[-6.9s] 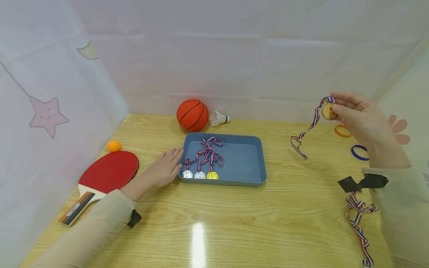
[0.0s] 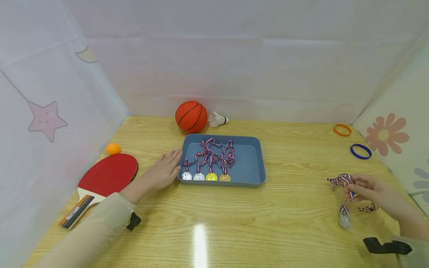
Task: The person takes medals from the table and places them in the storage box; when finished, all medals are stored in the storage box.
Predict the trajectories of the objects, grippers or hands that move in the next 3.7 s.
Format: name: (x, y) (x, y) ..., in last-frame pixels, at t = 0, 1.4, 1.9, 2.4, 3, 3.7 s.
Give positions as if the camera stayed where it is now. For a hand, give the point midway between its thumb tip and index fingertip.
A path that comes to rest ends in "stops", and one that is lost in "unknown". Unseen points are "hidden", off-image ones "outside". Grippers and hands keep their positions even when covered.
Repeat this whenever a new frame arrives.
silver medal with striped ribbon: hidden (286, 151) (256, 162) (239, 166) stops

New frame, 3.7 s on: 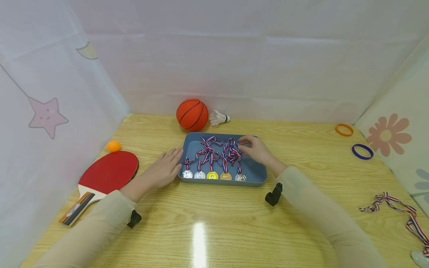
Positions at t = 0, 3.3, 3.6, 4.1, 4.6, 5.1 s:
silver medal with striped ribbon: (412, 222) (405, 208) (389, 187) (364, 156) (331, 141) (297, 136)
right hand: (233, 144) (394, 196) (384, 178) (362, 147) (328, 131) (293, 125)

